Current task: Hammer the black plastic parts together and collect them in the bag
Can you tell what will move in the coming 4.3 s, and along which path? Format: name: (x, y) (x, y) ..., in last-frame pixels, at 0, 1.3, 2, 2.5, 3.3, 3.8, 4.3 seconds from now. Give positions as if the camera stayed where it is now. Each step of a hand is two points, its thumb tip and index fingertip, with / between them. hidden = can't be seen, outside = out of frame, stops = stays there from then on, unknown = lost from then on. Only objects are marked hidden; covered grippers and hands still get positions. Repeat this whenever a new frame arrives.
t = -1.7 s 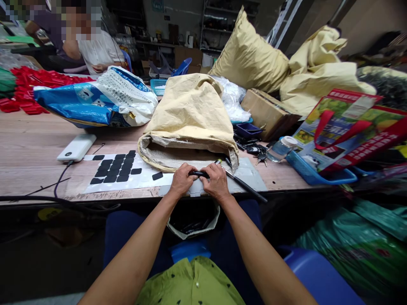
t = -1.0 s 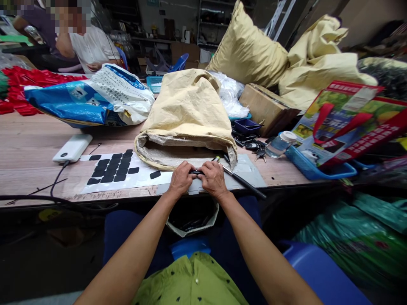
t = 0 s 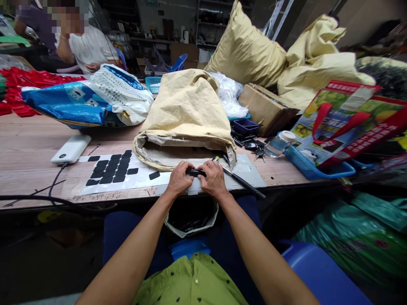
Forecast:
small hammer with black grip: (237, 178) (237, 178) (237, 178) (235, 175) (239, 178) (228, 187) (220, 188)
black plastic part: (195, 173) (196, 174) (187, 201) hidden hidden hidden hidden
left hand: (190, 176)/(194, 170) (193, 175)/(196, 173) (183, 162)/(188, 162) (190, 160)/(192, 156) (199, 173)/(199, 170) (201, 176)/(202, 172) (200, 177)/(200, 174)
right hand: (200, 175)/(198, 170) (197, 177)/(197, 173) (184, 214)/(183, 210) (224, 172)/(225, 166) (230, 172)/(229, 171) (223, 181)/(217, 171) (215, 182)/(208, 174)

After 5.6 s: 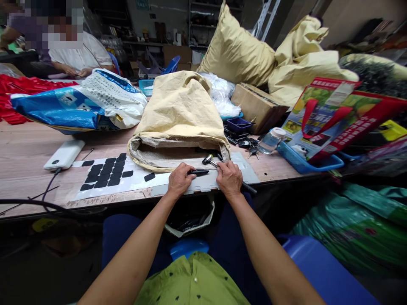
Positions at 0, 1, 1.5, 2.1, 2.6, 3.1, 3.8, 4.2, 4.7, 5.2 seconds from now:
small hammer with black grip: (228, 174) (230, 175) (228, 174) (228, 173) (228, 173) (228, 174) (223, 178) (216, 181) (210, 183) (229, 176)
black plastic part: (197, 172) (194, 172) (197, 172) (203, 198) hidden hidden hidden hidden hidden hidden
left hand: (194, 175)/(196, 171) (194, 175)/(196, 171) (195, 175)/(196, 171) (195, 200)/(199, 196) (197, 174)/(198, 176) (197, 155)/(196, 153) (193, 175)/(193, 170) stops
right hand: (220, 169)/(218, 165) (199, 174)/(196, 171) (218, 168)/(216, 164) (217, 168)/(216, 164) (218, 168)/(216, 165) (218, 168)/(216, 166) (216, 169)/(212, 167) (210, 174)/(205, 168) (203, 176)/(197, 170) (216, 167)/(213, 162)

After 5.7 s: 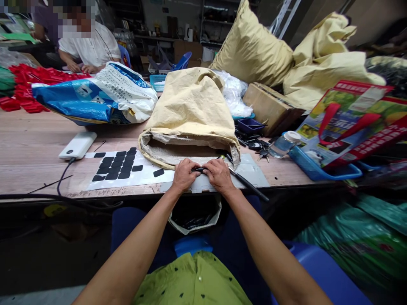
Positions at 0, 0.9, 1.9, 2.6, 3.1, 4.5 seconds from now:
small hammer with black grip: (240, 179) (240, 179) (242, 178) (242, 179) (233, 185) (237, 177)
black plastic part: hidden hidden hidden (200, 165) (203, 172) (203, 174)
left hand: (198, 172)/(200, 167) (192, 170)/(197, 160) (208, 156)/(209, 157) (197, 167)/(198, 164) (203, 175)/(203, 171) (200, 176)/(203, 170)
right hand: (204, 170)/(203, 167) (206, 173)/(204, 169) (233, 170)/(232, 167) (232, 171)/(232, 170) (227, 178)/(222, 170) (231, 170)/(225, 164)

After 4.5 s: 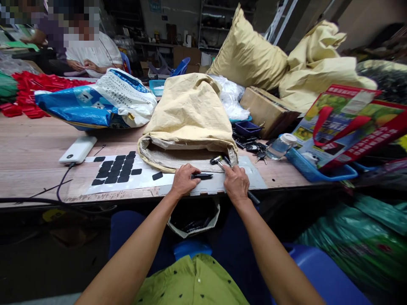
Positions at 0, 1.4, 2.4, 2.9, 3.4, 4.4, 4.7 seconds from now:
small hammer with black grip: (235, 179) (232, 176) (245, 183) (250, 182) (241, 184) (224, 191) (234, 183)
left hand: (198, 179)/(201, 173) (198, 176)/(200, 174) (208, 188)/(208, 189) unknown
right hand: (229, 172)/(223, 166) (229, 173)/(223, 165) (243, 176)/(239, 170) (248, 175)/(245, 171) (239, 178)/(236, 172) (224, 184)/(217, 174) (233, 176)/(227, 167)

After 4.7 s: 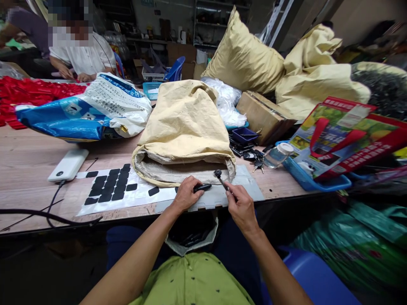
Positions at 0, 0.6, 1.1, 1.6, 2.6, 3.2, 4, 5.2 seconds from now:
small hammer with black grip: (231, 196) (234, 192) (234, 190) (235, 188) (235, 188) (235, 188) (231, 206) (237, 191)
black plastic part: (202, 187) (203, 186) (204, 230) hidden hidden hidden hidden hidden
left hand: (201, 191)/(203, 187) (201, 184)/(201, 191) (200, 230)/(202, 227) (193, 229)/(200, 226) (201, 141)/(207, 129) (208, 163)/(207, 161) (204, 190)/(203, 186) (202, 191)/(202, 185)
right hand: (230, 192)/(224, 182) (233, 189)/(226, 180) (228, 182)/(225, 179) (239, 170)/(236, 167) (224, 177)/(235, 160) (225, 178)/(232, 164) (227, 191)/(223, 189) (231, 182)/(226, 177)

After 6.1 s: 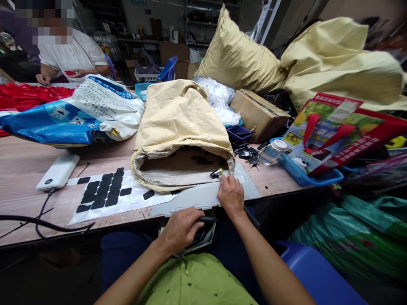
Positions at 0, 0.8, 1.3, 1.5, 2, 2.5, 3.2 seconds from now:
small hammer with black grip: (232, 194) (229, 192) (230, 191) (232, 191) (228, 202) (219, 206) (229, 191)
left hand: (201, 219)/(205, 215) (203, 164)/(202, 161) unknown
right hand: (223, 182)/(222, 176) (223, 183)/(222, 176) (223, 183)/(221, 176) (224, 186)/(226, 179) (227, 200)/(223, 196) (218, 205)/(211, 193) (227, 189)/(223, 181)

